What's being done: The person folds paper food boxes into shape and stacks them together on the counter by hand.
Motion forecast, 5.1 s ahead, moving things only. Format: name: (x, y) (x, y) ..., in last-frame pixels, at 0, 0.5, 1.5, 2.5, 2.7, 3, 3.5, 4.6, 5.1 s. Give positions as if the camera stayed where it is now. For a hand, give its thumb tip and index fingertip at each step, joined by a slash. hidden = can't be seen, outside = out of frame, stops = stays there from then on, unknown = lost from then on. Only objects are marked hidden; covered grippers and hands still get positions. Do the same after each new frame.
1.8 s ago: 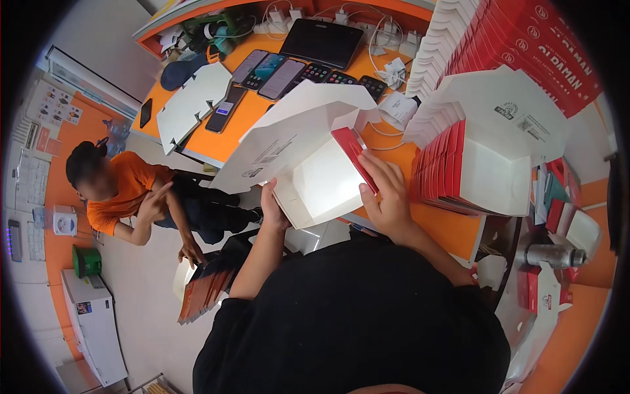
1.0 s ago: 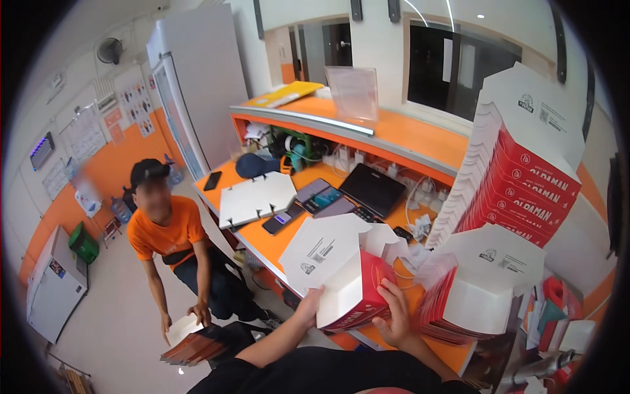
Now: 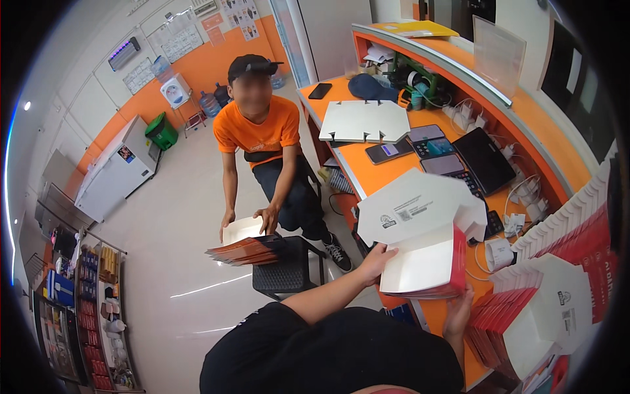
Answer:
nested red and white paper food boxes: (421, 248) (422, 255) (420, 253) (432, 285) (430, 273) (429, 278) (421, 279) (442, 267) (433, 281)
red and white paper food box: (443, 276) (451, 276) (442, 283) (431, 245) (453, 232) (455, 241) (451, 234) (486, 273) (487, 270)
left hand: (398, 246)/(399, 241) (402, 260)/(398, 249) (395, 253)/(393, 244) (392, 239)/(403, 241) (385, 250)/(405, 248) (392, 259)/(401, 250) (385, 245)/(404, 253) (422, 250)/(415, 239) (404, 283)/(403, 268)
right hand: (473, 290)/(462, 276) (467, 287)/(462, 273) (458, 287)/(453, 286) (470, 290)/(472, 281) (475, 272)/(477, 262) (466, 281)/(473, 268) (445, 317)/(465, 284) (450, 312)/(471, 300) (449, 319)/(461, 300)

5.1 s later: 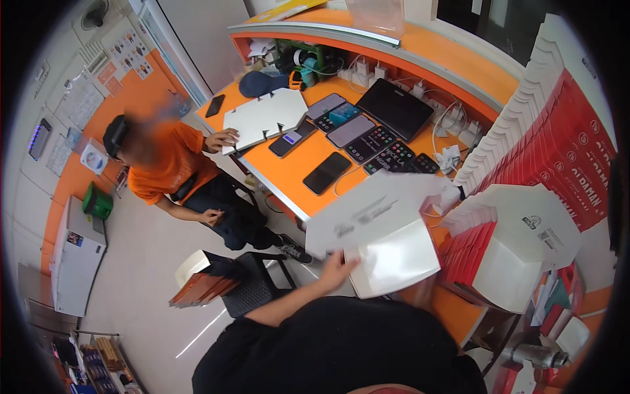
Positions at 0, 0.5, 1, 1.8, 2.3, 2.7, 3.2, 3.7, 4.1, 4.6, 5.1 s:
nested red and white paper food boxes: (386, 246) (337, 246) (349, 287) (362, 289) (402, 265) (394, 252) (404, 240) (388, 242) (371, 230) (366, 241) (353, 235)
red and white paper food box: (428, 222) (370, 242) (354, 233) (368, 239) (393, 227) (379, 216) stops
left hand: (357, 259)/(351, 245) (323, 255)/(320, 243) (306, 229)/(304, 216) (335, 256)/(335, 238) unknown
right hand: (419, 277)/(424, 253) (386, 286)/(396, 248) (386, 284)/(397, 242) (397, 280)/(419, 236) (443, 249)/(423, 239) (434, 240)/(437, 234) (459, 233)/(447, 226) (450, 226)/(426, 213) (414, 208)/(417, 188) (419, 213)/(410, 208) (404, 209)/(402, 202)

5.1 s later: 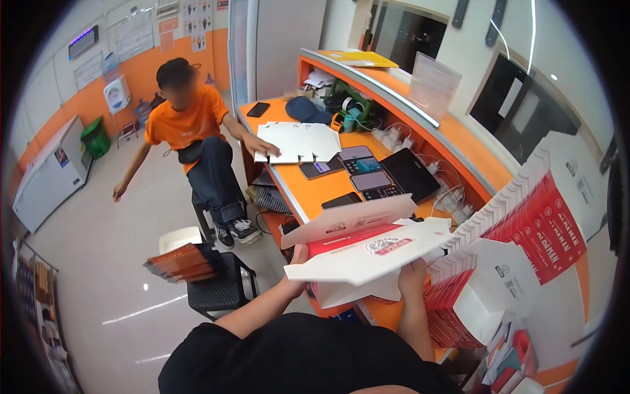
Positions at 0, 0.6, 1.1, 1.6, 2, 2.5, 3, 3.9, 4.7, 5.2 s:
nested red and white paper food boxes: (359, 258) (357, 262) (375, 300) (402, 357) outside outside outside outside outside outside
left hand: (302, 240)/(314, 232) (312, 228)/(322, 224) (341, 251)/(358, 250) (368, 275)/(386, 277) (437, 390)/outside outside outside outside outside outside
right hand: (405, 250)/(403, 246) (396, 264)/(402, 249) (413, 287)/(412, 276) (446, 380)/(455, 365) outside outside outside outside outside outside

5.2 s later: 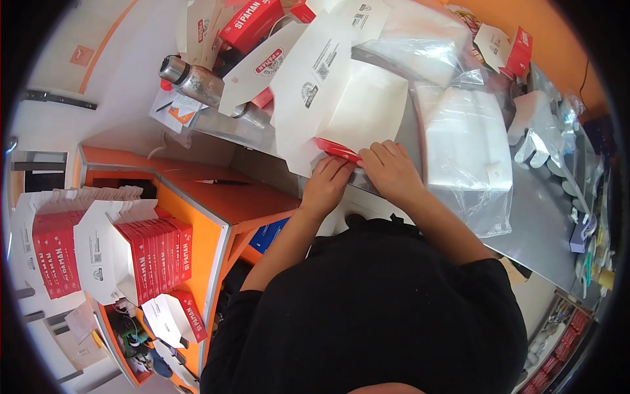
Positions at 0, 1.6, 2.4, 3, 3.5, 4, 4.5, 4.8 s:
nested red and white paper food boxes: (352, 106) (343, 133) (304, 160) (317, 157) (315, 144) (279, 187) (238, 287) (211, 342)
left hand: (347, 171)/(353, 162) (293, 151)/(288, 140) (291, 134)/(301, 130) (331, 136)/(326, 129) (328, 143)/(334, 122) (220, 210)/(231, 186) (228, 321)/(226, 305) (224, 363)/(216, 356)
right hand: (369, 164)/(366, 157) (392, 112)/(381, 105) (329, 144)/(332, 117) (346, 142)/(348, 118) (356, 123)/(354, 103) (316, 133)/(300, 138) (230, 260)/(227, 254) (201, 324)/(186, 310)

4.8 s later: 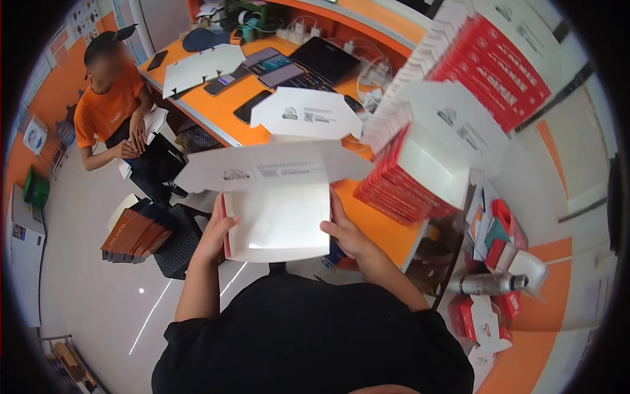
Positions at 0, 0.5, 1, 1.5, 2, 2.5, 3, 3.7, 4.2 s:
nested red and white paper food boxes: (276, 207) (278, 118) (290, 112) (289, 114) (303, 121) (329, 115) (301, 137) (304, 130) (305, 131)
left hand: (239, 217)/(237, 187) (242, 125)/(239, 110) (250, 128)/(251, 107) (246, 122)/(251, 114) (268, 143)/(257, 132) (287, 184)/(284, 177) (282, 185)/(275, 172) (286, 186)/(279, 178) (286, 189)/(284, 177)
right hand: (318, 219)/(325, 183) (326, 124)/(321, 116) (338, 121)/(331, 113) (338, 124)/(334, 114) (285, 182)/(289, 166) (320, 146)/(330, 140) (294, 168)/(302, 160) (293, 173)/(298, 171) (281, 171)/(277, 152)

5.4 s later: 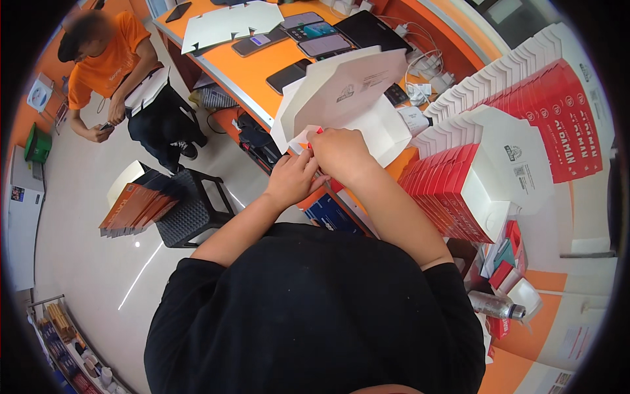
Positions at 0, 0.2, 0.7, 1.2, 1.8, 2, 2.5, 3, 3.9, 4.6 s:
nested red and white paper food boxes: (359, 123) (360, 126) (338, 132) (319, 143) (334, 138) (331, 137) (327, 146) (319, 137) (322, 227) (229, 231)
red and white paper food box: (290, 123) (302, 139) (329, 177) (307, 181) (326, 180) (325, 180) hidden hidden hidden hidden
left hand: (325, 177)/(318, 157) (321, 173)/(315, 150) (304, 166)/(296, 152) (281, 118)/(293, 122) (298, 135)/(290, 123) (293, 142)/(291, 122) (286, 147)/(280, 129) (277, 160)/(272, 138) (281, 243)/(287, 231) (215, 278)/(202, 243)
right hand: (323, 155)/(321, 141) (321, 153)/(320, 143) (363, 140)/(369, 127) (360, 131)/(350, 130) (370, 153)/(365, 142) (360, 161)/(357, 150) (353, 186)/(353, 162) (356, 169)/(359, 147) (348, 266)/(369, 227) (278, 250)/(269, 210)

